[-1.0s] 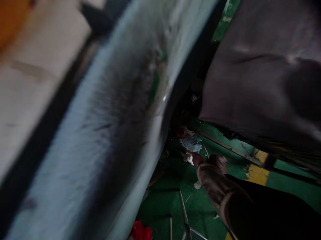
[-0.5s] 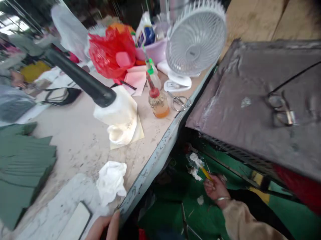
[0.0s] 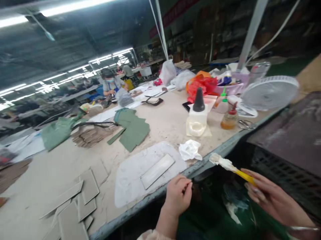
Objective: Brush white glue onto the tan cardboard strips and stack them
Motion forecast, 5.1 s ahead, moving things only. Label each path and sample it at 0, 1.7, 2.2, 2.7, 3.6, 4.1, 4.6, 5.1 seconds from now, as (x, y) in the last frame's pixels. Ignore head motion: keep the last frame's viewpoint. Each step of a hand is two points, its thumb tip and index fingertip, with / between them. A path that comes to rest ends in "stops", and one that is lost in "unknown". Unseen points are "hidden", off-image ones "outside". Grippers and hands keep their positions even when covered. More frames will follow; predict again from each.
yellow-handled glue brush: (237, 171) hidden hidden (223, 200) (156, 170) (166, 157) (161, 162) (156, 168)

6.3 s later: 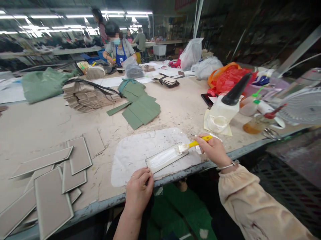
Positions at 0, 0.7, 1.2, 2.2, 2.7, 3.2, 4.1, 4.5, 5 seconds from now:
yellow-handled glue brush: (194, 143) (179, 168) (191, 159) (182, 163) (181, 157) (186, 149) (193, 135) stops
plain tan cardboard strip: (94, 142) (94, 142) (94, 142) (94, 142) (94, 142) (94, 142) (96, 141) (104, 137) (169, 155)
left hand: (151, 175)/(153, 177) (151, 175)/(153, 178) (151, 175)/(154, 178) (151, 175)/(154, 178) (151, 177)/(155, 180) (148, 177)/(150, 177) (89, 146)/(90, 150) (87, 149)/(92, 153) (152, 163)/(152, 167)
right hand: (195, 138)/(194, 142) (177, 170)/(176, 169) (189, 163)/(187, 161) (183, 168)/(178, 165) (183, 156)/(182, 159) unknown

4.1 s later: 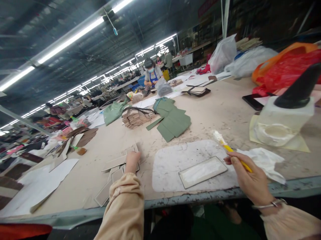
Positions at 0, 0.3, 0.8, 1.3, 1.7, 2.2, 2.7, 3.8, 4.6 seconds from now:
plain tan cardboard strip: (141, 151) (147, 148) (202, 169) (205, 168) (202, 167) (199, 170) stops
left hand: (138, 154)/(138, 157) (137, 157)/(140, 160) (185, 175)/(186, 179) (174, 180)/(176, 179) (179, 182)/(181, 182) (182, 179)/(182, 185) (180, 191)/(181, 195) (183, 185)/(187, 186) (185, 186)/(187, 189)
right hand: (231, 160)/(229, 155) (228, 162)/(224, 156) (223, 162)/(228, 159) (223, 157)/(232, 157) (220, 157)/(230, 158) (218, 159)/(229, 160) (219, 160)/(229, 162) (217, 161)/(224, 162) (219, 162)/(223, 163)

